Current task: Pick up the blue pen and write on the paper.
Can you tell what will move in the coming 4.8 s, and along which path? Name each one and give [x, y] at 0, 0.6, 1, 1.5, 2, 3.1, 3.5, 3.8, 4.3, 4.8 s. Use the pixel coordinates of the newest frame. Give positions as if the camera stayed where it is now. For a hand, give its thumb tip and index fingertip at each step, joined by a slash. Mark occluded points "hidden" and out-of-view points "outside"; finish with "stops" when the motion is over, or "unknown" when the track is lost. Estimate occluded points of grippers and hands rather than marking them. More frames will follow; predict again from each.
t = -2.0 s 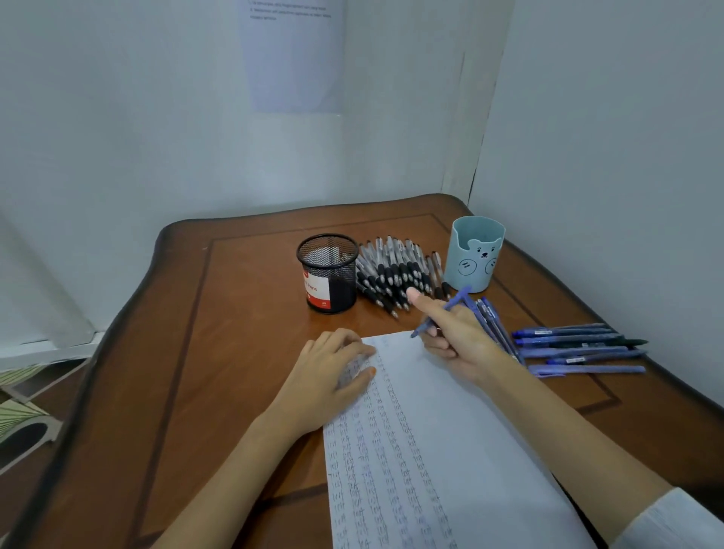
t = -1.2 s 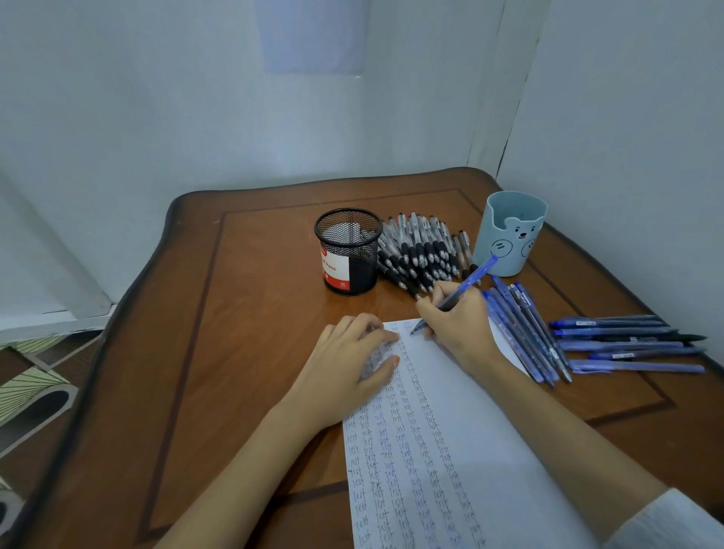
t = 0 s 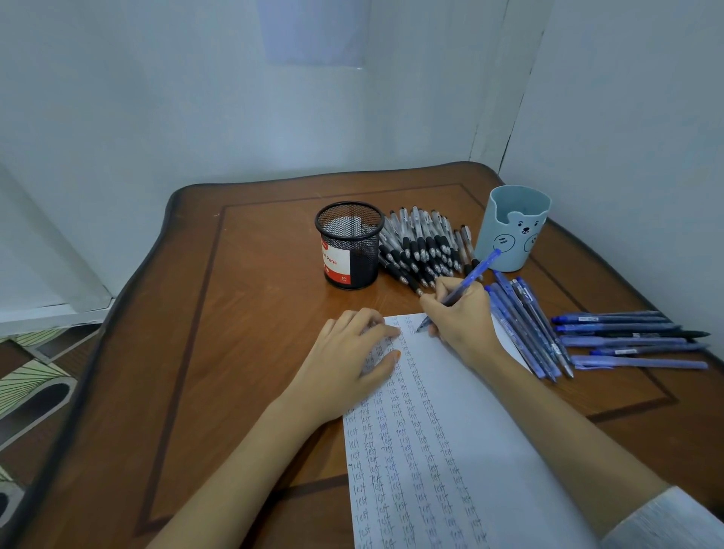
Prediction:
blue retractable pen: [459, 290] [467, 280] [449, 288] [443, 293] [441, 294] hidden hidden hidden hidden hidden
light blue stick pen: [640, 363] [640, 363] [640, 363] [640, 363] [640, 363] [640, 363] [629, 378] [610, 361] [590, 388] [525, 380]
light blue pen cap: [593, 362] [593, 362] [593, 362] [593, 362] [593, 362] [593, 362] [591, 366] [566, 340] [508, 355] [414, 307]
left hand: [401, 351]/[402, 331] [400, 351]/[402, 331] [402, 351]/[404, 330] [402, 351]/[403, 330] [402, 350]/[404, 331] [503, 382]/[491, 357] [507, 389]/[492, 358] [505, 364]/[511, 354] [504, 357]/[501, 343] [396, 307]/[400, 300]
right hand: [428, 297]/[445, 308] [444, 267]/[445, 298] [451, 261]/[427, 263] [436, 266]/[427, 274] [434, 292]/[423, 282] [627, 328]/[622, 320] [601, 372]/[598, 362] [579, 354]/[561, 342] [522, 368]/[496, 334] [510, 344]/[467, 327]

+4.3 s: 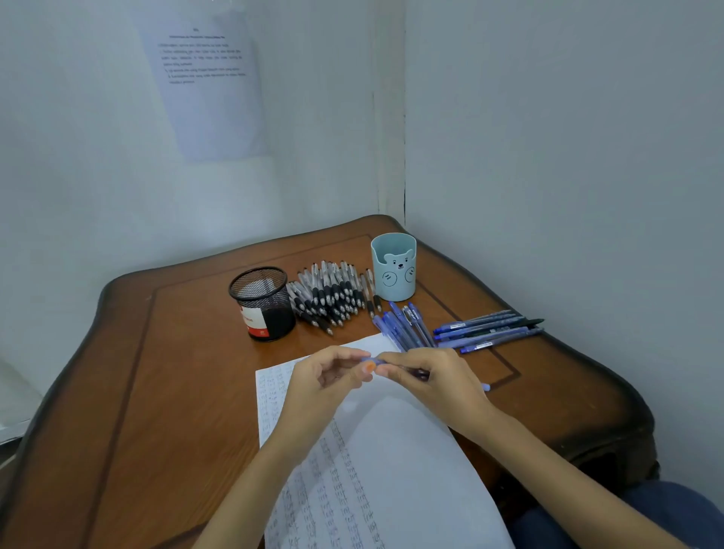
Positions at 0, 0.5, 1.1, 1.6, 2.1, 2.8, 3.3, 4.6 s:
light blue stick pen: [424, 374] [387, 380] [353, 313] [346, 321] [346, 326] [352, 325] [349, 326] [324, 331]
light blue pen cap: [371, 363] [308, 342] [294, 351] [295, 354] [297, 354] [297, 354] [297, 354] [290, 344]
left hand: [370, 366]/[370, 356] [292, 345]/[298, 339] [283, 352]/[283, 351] [285, 351]/[283, 354] [287, 351]/[285, 355] [286, 352]/[285, 355] [287, 353]/[285, 354] [278, 349]/[278, 341]
right hand: [373, 370]/[361, 349] [381, 355]/[343, 349] [344, 307]/[331, 338] [327, 324]/[343, 339] [334, 338]/[342, 343] [337, 337]/[345, 343] [337, 338]/[345, 340] [304, 346]/[300, 336]

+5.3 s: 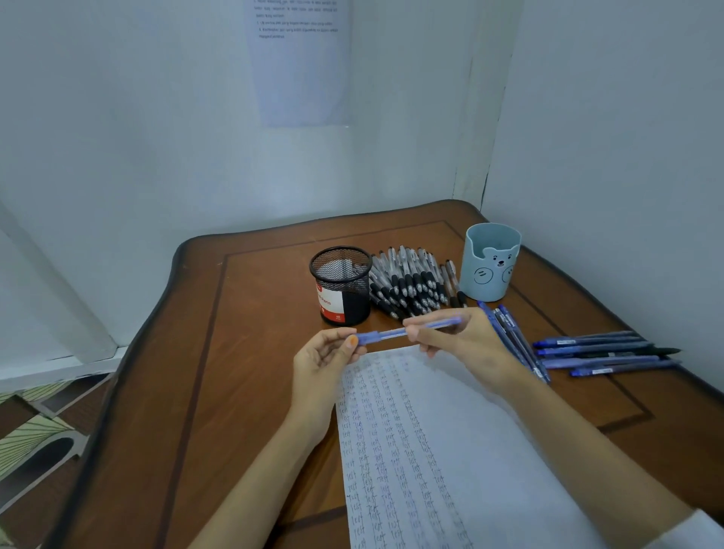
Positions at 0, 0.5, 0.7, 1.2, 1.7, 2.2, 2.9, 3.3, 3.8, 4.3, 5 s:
light blue stick pen: [413, 329] [486, 331] [512, 332] hidden hidden hidden hidden hidden hidden hidden hidden
blue retractable pen: [623, 368] [623, 368] [623, 368] [623, 368] [623, 389] [583, 365] [495, 346] [458, 320] [446, 329] stops
light blue pen cap: [369, 337] [464, 305] [499, 310] hidden hidden hidden hidden hidden hidden hidden hidden
left hand: [354, 341]/[357, 331] [428, 366]/[422, 341] [446, 384]/[432, 361] [446, 385]/[434, 361] [445, 389]/[433, 367] [417, 367]/[422, 356] [410, 396]/[402, 371] [408, 393]/[400, 366] stops
right hand: [409, 331]/[404, 322] [495, 341]/[496, 339] [518, 337]/[521, 338] [571, 338]/[566, 334] [593, 379]/[581, 362] [551, 356]/[536, 328] [486, 325]/[453, 343] [415, 317]/[430, 336] [413, 337]/[430, 352] [412, 343]/[430, 354] [416, 343]/[435, 350]

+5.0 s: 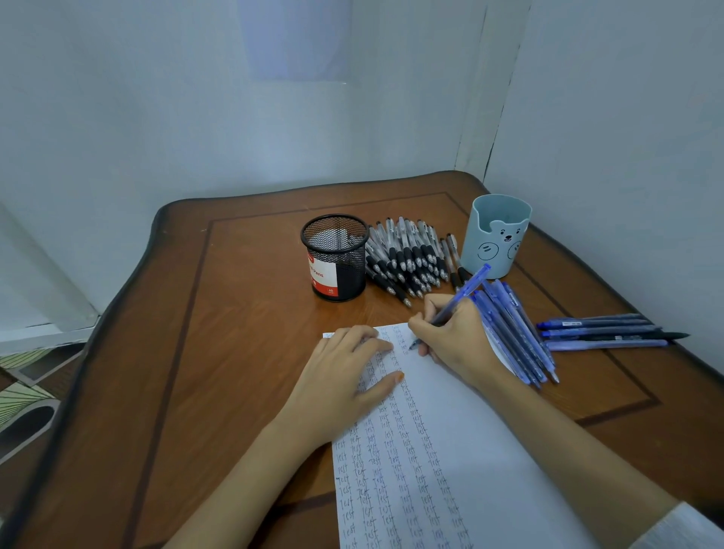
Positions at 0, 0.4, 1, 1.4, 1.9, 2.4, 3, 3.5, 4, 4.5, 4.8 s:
blue retractable pen: [450, 307] [448, 307] [438, 304] [452, 317] [486, 321] [515, 307] hidden hidden hidden hidden hidden
light blue stick pen: [606, 344] [606, 344] [606, 344] [606, 344] [606, 344] [606, 344] [601, 348] [615, 351] [548, 385] [468, 374] [464, 378]
light blue pen cap: [562, 345] [562, 345] [562, 345] [562, 345] [562, 345] [562, 346] [561, 346] [574, 332] [478, 360] [416, 354] [410, 363]
left hand: [404, 374]/[399, 341] [405, 373]/[397, 340] [402, 371]/[399, 340] [405, 374]/[398, 346] [409, 377]/[400, 348] [412, 378]/[401, 346] [449, 357]/[445, 342] [490, 361]/[493, 350] [437, 360]/[445, 353] [416, 365]/[420, 347] [405, 364]/[410, 355]
right hand: [414, 321]/[434, 329] [415, 322]/[432, 330] [425, 284]/[417, 279] [446, 284]/[421, 284] [481, 325]/[466, 314] [498, 301]/[506, 267] [579, 349]/[566, 329] [587, 343]/[584, 335] [481, 356]/[476, 365] [424, 362]/[414, 372] [415, 363]/[404, 368]

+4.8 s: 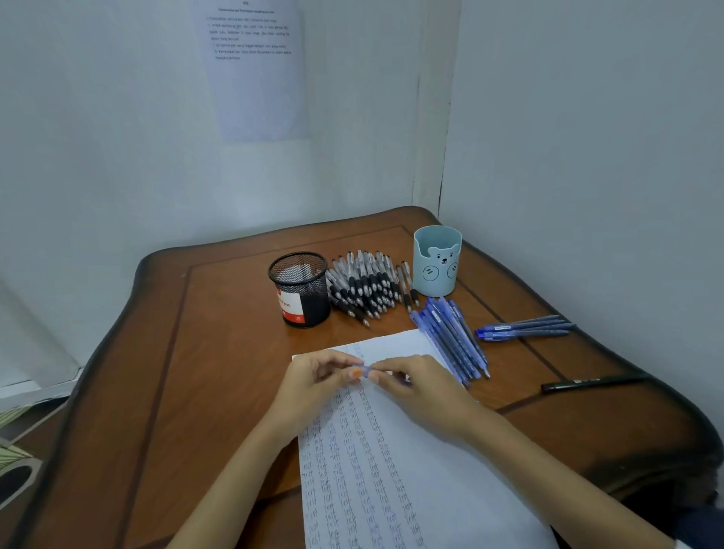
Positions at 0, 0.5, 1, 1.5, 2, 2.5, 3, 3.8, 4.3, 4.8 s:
light blue stick pen: [407, 378] [422, 355] [419, 314] [399, 324] [398, 327] [400, 325] [399, 325] [412, 314] [389, 322] [386, 325]
light blue pen cap: [365, 371] [352, 351] [340, 347] [339, 349] [338, 347] [339, 348] [338, 348] [346, 339] stops
left hand: [359, 372]/[364, 364] [339, 357]/[341, 349] [329, 353]/[327, 348] [328, 353]/[325, 350] [328, 352]/[325, 348] [329, 352]/[327, 349] [330, 352]/[327, 349] [333, 345]/[334, 340] stops
right hand: [367, 369]/[360, 377] [408, 348]/[385, 322] [372, 317]/[384, 333] [360, 327]/[383, 345] [368, 340]/[383, 348] [372, 340]/[387, 348] [374, 343]/[387, 346] [381, 300]/[381, 319] [379, 303]/[368, 327] [357, 315]/[336, 344]

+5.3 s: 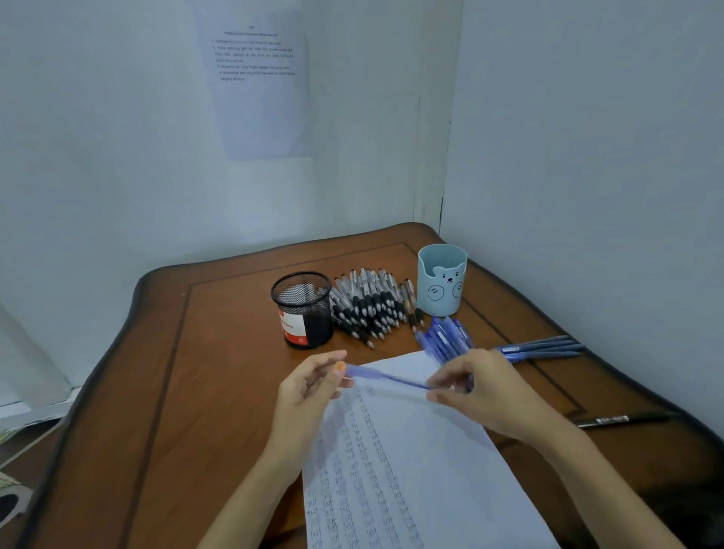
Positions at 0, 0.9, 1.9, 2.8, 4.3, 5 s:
black pen: [621, 420] [603, 422] [463, 364] [402, 354] [414, 339] outside
left hand: [340, 365]/[345, 354] [378, 402]/[372, 399] [355, 386]/[365, 380] [353, 395]/[359, 393] [348, 394]/[356, 391] outside
right hand: [424, 391]/[423, 386] [609, 415]/[577, 389] [428, 362]/[445, 381] [378, 367]/[391, 378] [380, 340]/[388, 365] outside

